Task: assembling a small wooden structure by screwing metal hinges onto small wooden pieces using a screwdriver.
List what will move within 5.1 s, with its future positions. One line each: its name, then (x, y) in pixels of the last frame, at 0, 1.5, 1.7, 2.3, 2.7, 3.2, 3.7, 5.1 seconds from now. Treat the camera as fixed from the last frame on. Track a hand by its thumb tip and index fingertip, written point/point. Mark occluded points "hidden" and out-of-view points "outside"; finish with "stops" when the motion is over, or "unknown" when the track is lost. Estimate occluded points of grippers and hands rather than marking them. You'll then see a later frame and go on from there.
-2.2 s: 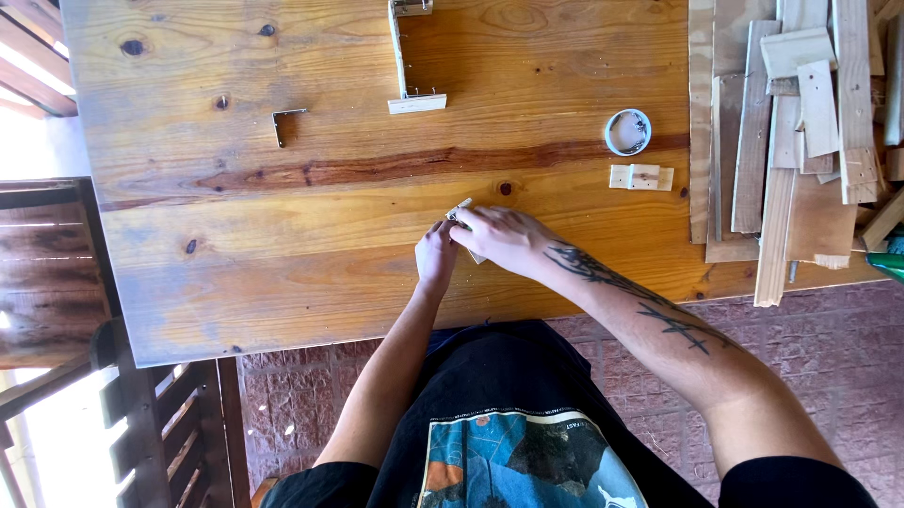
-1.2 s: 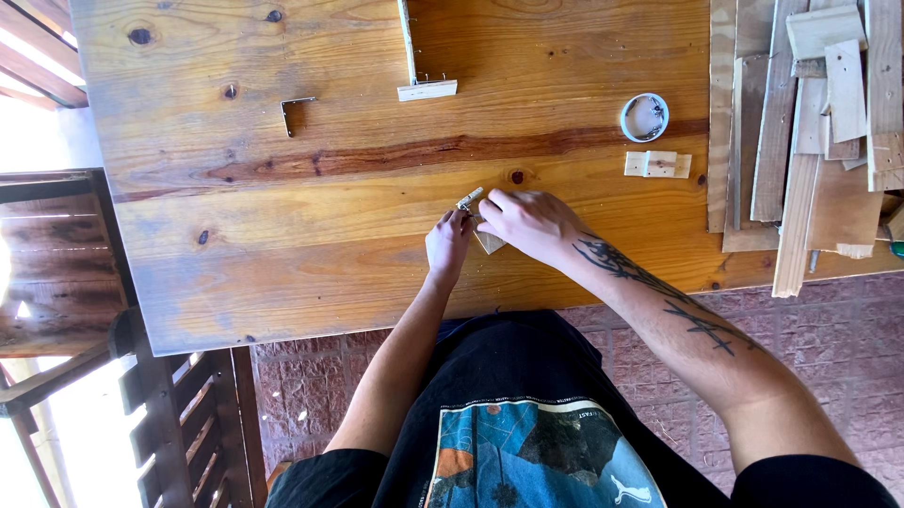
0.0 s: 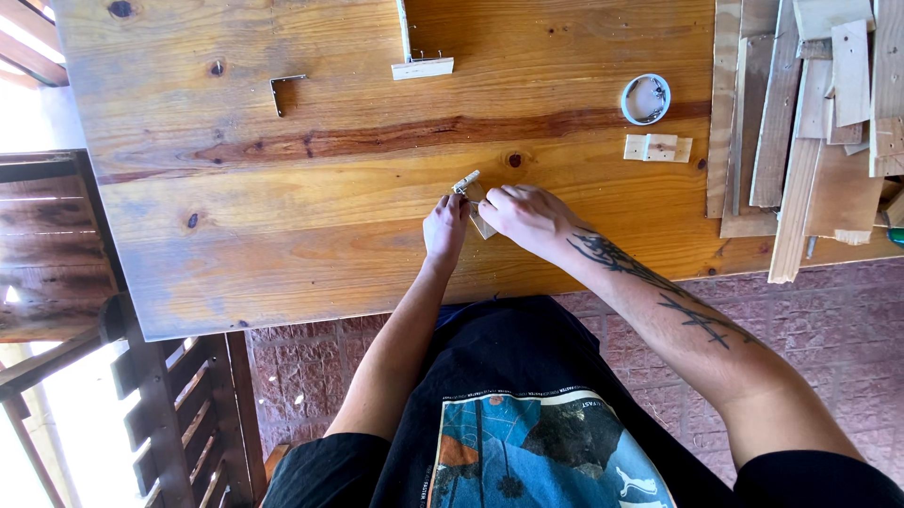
L-shaped wooden assembly with metal bracket: (475, 206) (472, 203) (474, 205) (470, 212) (477, 218) (529, 219) (540, 213) outside
screwdriver with black and green handle: (477, 203) hidden hidden (558, 214) (542, 199) (557, 227) stops
left hand: (466, 204)/(461, 200) (465, 201)/(460, 198) (465, 201)/(461, 198) (462, 209)/(455, 209) (476, 223)/(467, 227) (521, 238)/(486, 217) (533, 238)/(521, 225) (444, 166)/(442, 147)
right hand: (495, 211)/(494, 212) (489, 202)/(487, 202) (495, 192)/(495, 195) (569, 235)/(580, 226) (530, 250)/(540, 200) (542, 203)/(548, 177) (542, 181)/(535, 159) outside

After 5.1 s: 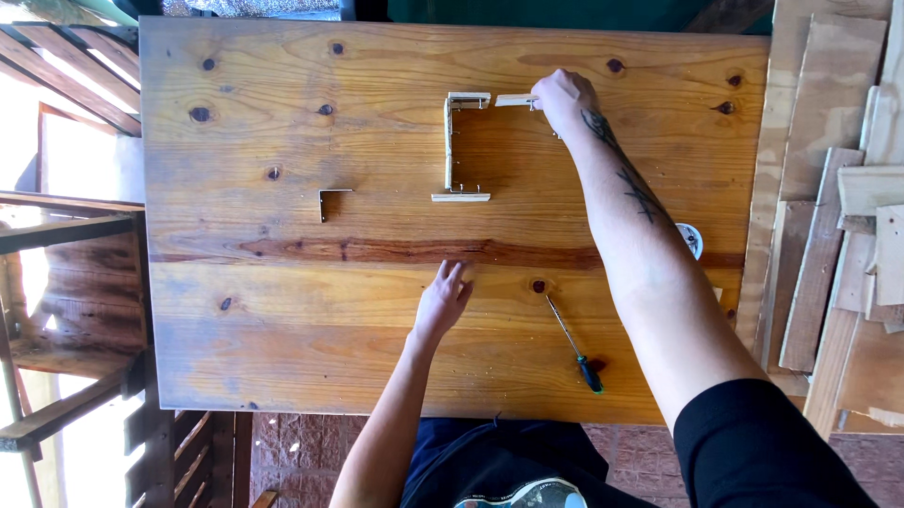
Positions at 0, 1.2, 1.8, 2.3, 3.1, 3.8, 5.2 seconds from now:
L-shaped wooden assembly with metal bracket: (520, 102) (536, 100) (518, 93) (502, 92) (518, 96) (517, 93) (528, 102)
left hand: (471, 283)/(473, 265) (461, 290)/(461, 279) (462, 288)/(461, 278) (462, 287)/(461, 279) (462, 284)/(461, 280) (465, 286)/(463, 277) (506, 368)/(507, 345)
right hand: (536, 105)/(546, 113) (556, 103)/(555, 101) (534, 94)/(536, 103) (517, 90)/(508, 87) (534, 112)/(535, 95) (526, 110)/(539, 97) (679, 297)/(689, 274)

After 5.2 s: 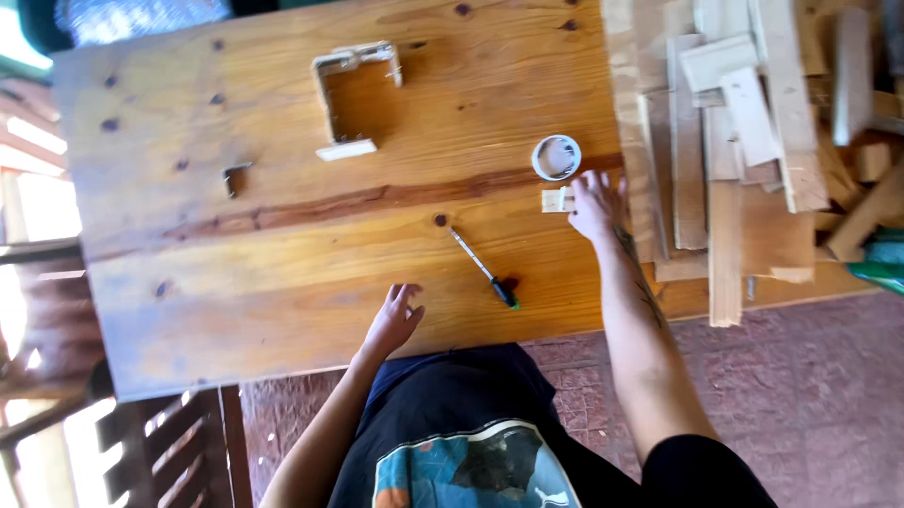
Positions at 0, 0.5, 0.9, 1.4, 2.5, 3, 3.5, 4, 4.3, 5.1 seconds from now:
small square wooden piece: (571, 200) (420, 284) (416, 262) (426, 260) (426, 258) (426, 263) stops
metal L-bracket: (230, 174) (230, 174) (230, 174) (230, 174) (420, 264) (418, 260) (423, 257) stops
left hand: (423, 309)/(420, 288) (435, 311)/(415, 282) (399, 277)/(391, 252) (252, 201)/(226, 195) (409, 273)/(408, 273) (415, 265)/(412, 252) (417, 260)/(415, 250) stops
right hand: (573, 214)/(575, 189) (424, 279)/(433, 279) (428, 263)/(432, 265) (444, 261)/(459, 269) (433, 257)/(433, 258) (428, 249)/(434, 252) (434, 248)/(436, 248) stops

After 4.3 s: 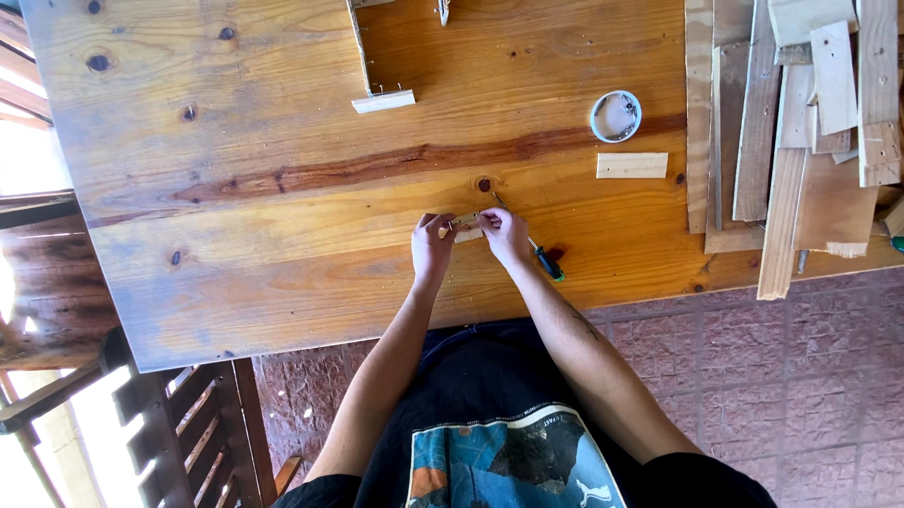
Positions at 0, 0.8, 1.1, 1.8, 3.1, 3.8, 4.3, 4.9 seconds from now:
left hand: (457, 226)/(454, 215) (458, 226)/(457, 212) (459, 227)/(458, 212) (460, 225)/(457, 211) (466, 247)/(473, 226) (468, 242)/(469, 216) stops
right hand: (476, 217)/(478, 214) (476, 219)/(479, 215) (477, 221)/(479, 216) (476, 218)/(478, 215) (483, 217)/(486, 214) (638, 105)/(637, 103) (636, 108)/(631, 107) (641, 115)/(641, 109)

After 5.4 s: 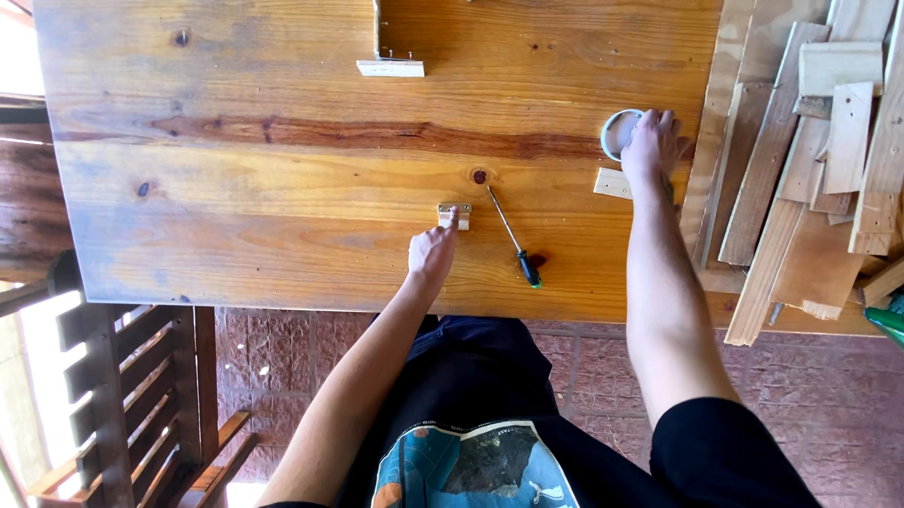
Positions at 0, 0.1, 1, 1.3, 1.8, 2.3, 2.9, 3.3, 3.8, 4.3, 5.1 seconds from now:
screwdriver with black and green handle: (517, 246) (517, 246) (517, 246) (517, 246) (517, 246) (517, 246) (509, 247) (527, 229) (511, 233) (507, 232) (507, 227)
left hand: (439, 242)/(455, 210) (441, 239)/(456, 208) (444, 242)/(453, 209) (449, 234)/(453, 210) (456, 224)/(456, 209) (463, 218)/(459, 206) (466, 221)/(462, 207) (464, 211)/(464, 206) stops
right hand: (638, 138)/(647, 124) (619, 145)/(615, 140) (465, 213)/(462, 207) (464, 208)/(464, 205) (463, 209)/(461, 207) (463, 208)/(459, 209) (509, 268)/(535, 257) (539, 249)/(550, 239) (522, 241)/(520, 230) (515, 240)/(515, 229) (518, 234)/(516, 224)

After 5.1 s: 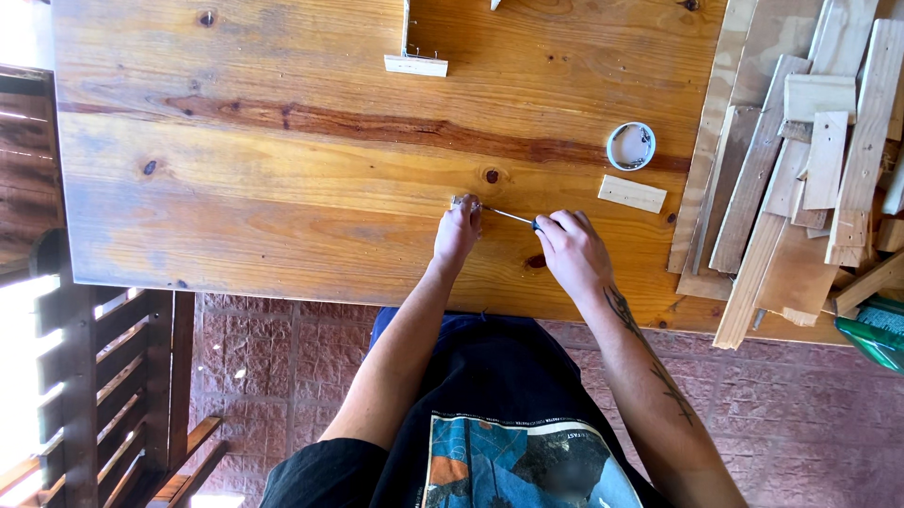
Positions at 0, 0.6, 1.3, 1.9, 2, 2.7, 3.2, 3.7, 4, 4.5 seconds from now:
screwdriver with black and green handle: (530, 222) (529, 223) (511, 216) (483, 205) (496, 206) (502, 205) (508, 205) (489, 205) (492, 210) (512, 208)
right hand: (540, 229)/(538, 220) (540, 229)/(538, 220) (526, 225)/(523, 221) (499, 212)/(491, 207) (501, 216)/(497, 211) (502, 212)/(516, 199) (510, 219)/(510, 205) (495, 220)/(492, 201) (497, 226)/(504, 211) (524, 221)/(513, 216)

